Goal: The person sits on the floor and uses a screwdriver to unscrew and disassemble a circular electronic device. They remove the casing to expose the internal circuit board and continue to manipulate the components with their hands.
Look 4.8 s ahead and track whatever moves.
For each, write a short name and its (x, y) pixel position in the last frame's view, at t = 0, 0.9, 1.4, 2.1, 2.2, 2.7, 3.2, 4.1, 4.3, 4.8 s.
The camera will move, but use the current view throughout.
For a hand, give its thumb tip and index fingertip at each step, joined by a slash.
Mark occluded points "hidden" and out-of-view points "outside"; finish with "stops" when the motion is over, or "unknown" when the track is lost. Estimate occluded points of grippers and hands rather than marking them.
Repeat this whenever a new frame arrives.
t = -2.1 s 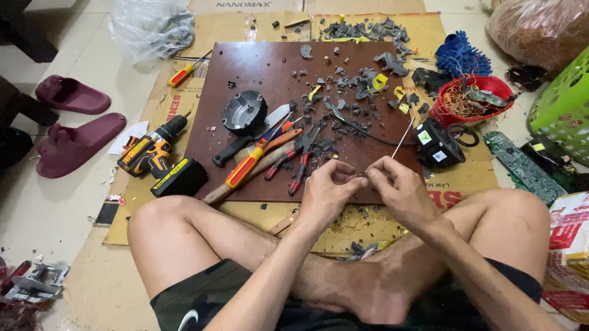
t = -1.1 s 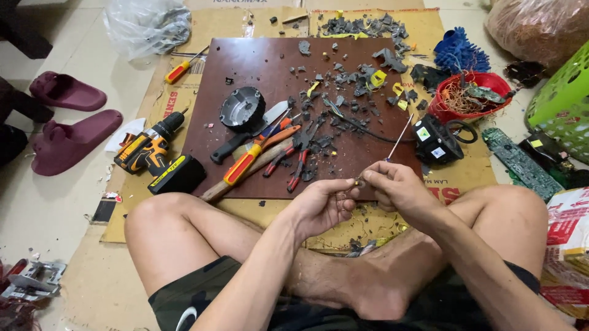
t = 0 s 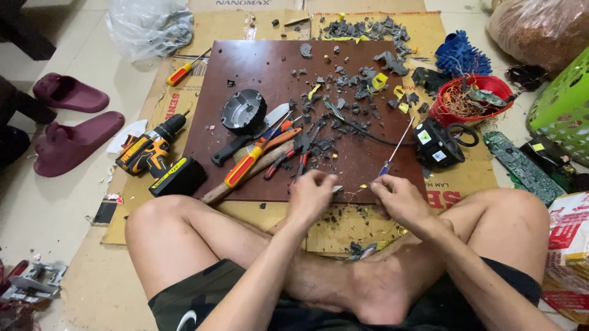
red and black pliers: (301, 152) (306, 140) (363, 214) (359, 212) (359, 212) (353, 207) (345, 183) (355, 180) (333, 192) (328, 199)
small coil with thin copper wire: (365, 186) (383, 188) (377, 177) (373, 176) (374, 176) (355, 167) hidden hidden hidden (360, 174)
left hand: (334, 181)/(328, 183) (292, 160)/(286, 157) (362, 232)/(371, 240) (369, 231)/(368, 232) (369, 233)/(368, 234) (364, 220)/(363, 219) (360, 202)/(352, 203) (354, 200)/(352, 208) (334, 212)/(329, 217) (329, 215)/(328, 219)
right hand: (371, 190)/(369, 199) (398, 178)/(390, 179) (385, 182)/(383, 184) (383, 180)/(376, 186) (383, 179)/(378, 185) (368, 184)/(374, 163) (336, 230)/(347, 199) (338, 211)/(337, 209) (332, 238)/(335, 221) (363, 177)/(357, 188)

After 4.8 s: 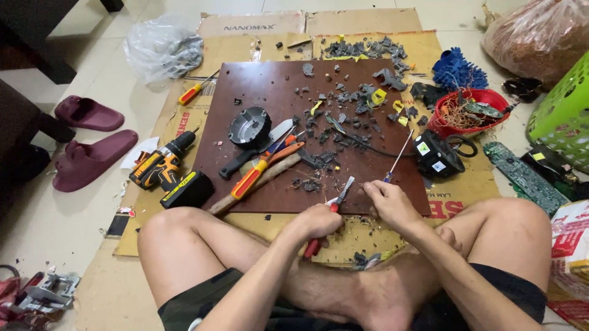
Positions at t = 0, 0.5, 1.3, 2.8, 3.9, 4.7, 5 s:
red and black pliers: (331, 210) (309, 176) (290, 158) stops
small coil with thin copper wire: (363, 186) (380, 179) (365, 179) (338, 169) (340, 173) (342, 173) (343, 183)
left hand: (332, 225)/(332, 230) (325, 186)/(321, 187) (358, 183)/(361, 179) (333, 175)/(334, 178) (337, 174)/(337, 172) (350, 178)/(341, 180) (341, 184)/(340, 186)
right hand: (365, 188)/(360, 199) (386, 176)/(379, 186) (374, 182)/(367, 181) (342, 172)/(341, 178) (346, 176)/(342, 176) (349, 181)/(344, 178) (349, 189)/(343, 184)

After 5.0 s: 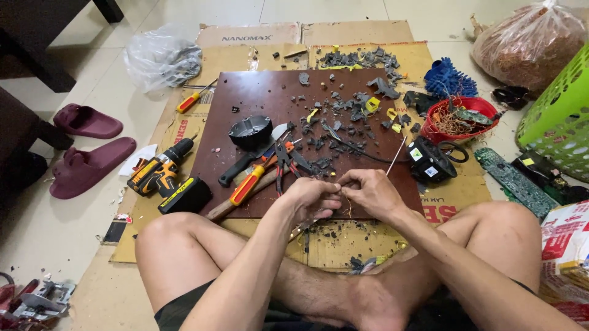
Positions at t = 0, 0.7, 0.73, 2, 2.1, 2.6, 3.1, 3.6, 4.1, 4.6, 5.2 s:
small coil with thin copper wire: (338, 188) (333, 177) (333, 176) (343, 173) (343, 170) (342, 163) (342, 182) (345, 184) (347, 186) (342, 185) (350, 180)
left hand: (336, 188)/(335, 191) (334, 178)/(332, 177) (334, 177)/(329, 176) (342, 176)/(343, 187) (341, 174)/(343, 184) (333, 165)/(342, 172) (340, 189)/(344, 189) (343, 192)/(348, 192) (341, 194)/(343, 187) (340, 176)/(343, 174) (344, 189)/(346, 179)
right hand: (344, 193)/(337, 188) (339, 180)/(336, 173) (339, 179)/(337, 172) (345, 173)/(341, 184) (345, 170)/(341, 181) (357, 164)/(356, 167) (347, 183)/(347, 177) (348, 187)/(352, 184) (349, 190)/(354, 190) (349, 181)/(349, 183) (356, 182)/(353, 183)

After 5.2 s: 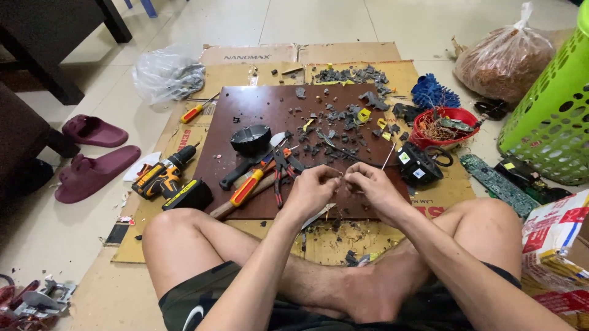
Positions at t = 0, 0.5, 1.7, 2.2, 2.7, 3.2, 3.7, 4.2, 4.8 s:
small coil with thin copper wire: (341, 176) (339, 184) (334, 170) (338, 182) (348, 187) (339, 191) (336, 183) (358, 161) (342, 194)
left hand: (336, 184)/(338, 176) (340, 182)/(338, 182) (328, 169)/(330, 166) (337, 186)/(332, 183) (345, 198)/(346, 189) (334, 195)/(333, 187) (334, 182)/(329, 183) (331, 167)/(329, 180) (344, 171)/(345, 180)
right hand: (346, 176)/(344, 178) (340, 183)/(335, 184) (348, 178)/(347, 186) (348, 184)/(347, 194) (360, 181)/(359, 190) (353, 188)/(343, 189) (340, 182)/(339, 191) (383, 138)/(371, 159) (345, 188)/(350, 215)

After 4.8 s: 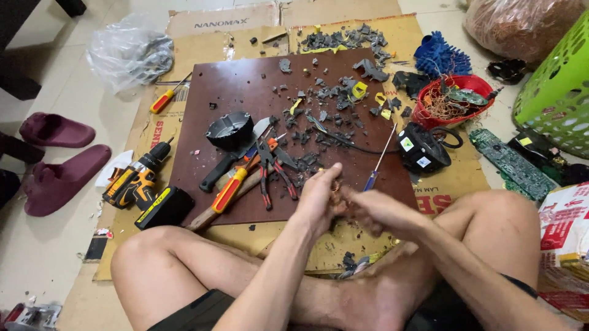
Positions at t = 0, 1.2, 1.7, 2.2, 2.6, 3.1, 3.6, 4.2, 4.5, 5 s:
red and black pliers: (271, 166) (274, 157) (200, 175) (193, 173) stops
long blue-handled screwdriver: (379, 163) (379, 163) (379, 163) (379, 163) (407, 155) (396, 166) (396, 167) (396, 169) (398, 168) (395, 164)
orange-handled paintbrush: hidden hidden (243, 167) (255, 163) (280, 173) (306, 112) (302, 142) (208, 208) (231, 188) (272, 152)
wooden-handled hammer: (244, 188) (244, 188) (244, 188) (244, 188) (244, 188) (244, 188) (247, 180) (250, 171) (233, 161) (224, 175)
large yellow and red screwdriver: (236, 181) (236, 181) (185, 216) (192, 206) stops
wooden-handled knife: (305, 231) (305, 231) (289, 233) (323, 259) stops
round black finned casing: (230, 131) (230, 131) (230, 131) (230, 131) (230, 131) (230, 131) (230, 131) (230, 131) (211, 118) (210, 118)
black-handled knife: (236, 155) (236, 155) (236, 155) (236, 155) (236, 155) (236, 155) (236, 155) (236, 155) (220, 136) (220, 138)
blue and orange screwdriver: hidden (255, 149) (255, 149) (255, 149) (255, 149) (255, 149) (255, 149) (251, 149) (231, 138) (229, 138)
left hand: (339, 167)/(340, 175) (290, 178)/(260, 159) (224, 194)/(199, 182) (242, 171)/(239, 165) (289, 187)/(290, 183) (315, 116)/(312, 116) (304, 145)/(307, 138) (251, 183)/(235, 181) (235, 154)/(215, 162) (274, 120)/(272, 127)
right hand: (341, 188)/(347, 215) (327, 209)/(314, 191) (311, 226)/(300, 218) (323, 223)/(331, 225) (397, 185)/(407, 181) (392, 185)/(395, 177) (391, 187)/(393, 185) (395, 188)/(394, 187) (394, 187)/(393, 186) (391, 183)/(390, 183)

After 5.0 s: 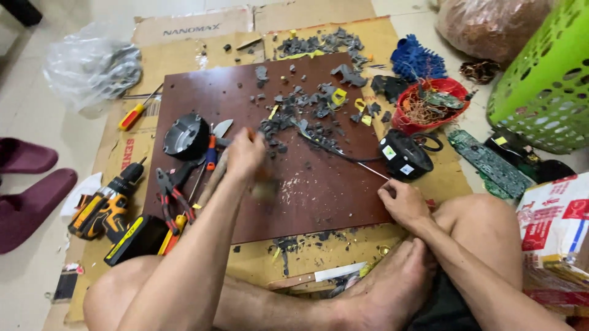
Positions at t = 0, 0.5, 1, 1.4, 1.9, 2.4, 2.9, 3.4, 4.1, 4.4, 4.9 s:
red and black pliers: (170, 196) (170, 196) (170, 196) (170, 196) (170, 196) (170, 196) (170, 196) (170, 196) (171, 184) (229, 187) (292, 212)
round black device with cable and circuit board: (405, 155) (405, 155) (416, 160) (386, 140) (342, 175) (341, 172) (328, 179) (335, 184) (338, 193) (336, 196) (336, 204)
long blue-handled screwdriver: (387, 178) (390, 180) (391, 199) stops
orange-handled paintbrush: (258, 167) (314, 186) (222, 175) (223, 200) (231, 218) (218, 229) (221, 225) (222, 228) (230, 241) stops
left hand: (258, 135)/(256, 142) (304, 164)/(302, 171) (249, 189)/(244, 178) (254, 230)/(240, 216) (252, 228)/(244, 227) (239, 226)/(238, 226) (249, 229)/(249, 227) (251, 231)/(250, 229) (191, 200)/(176, 201) (233, 197)/(224, 195) (285, 210)/(278, 201)
right hand: (381, 193)/(380, 192) (381, 191)/(381, 190) (427, 158)/(410, 174) (399, 153)/(412, 159) (363, 172)/(371, 183) (343, 164)/(363, 157) (317, 183)/(339, 143) (341, 163)/(346, 156) (333, 176)/(335, 165) (332, 180)/(328, 165) (329, 183)/(321, 169)

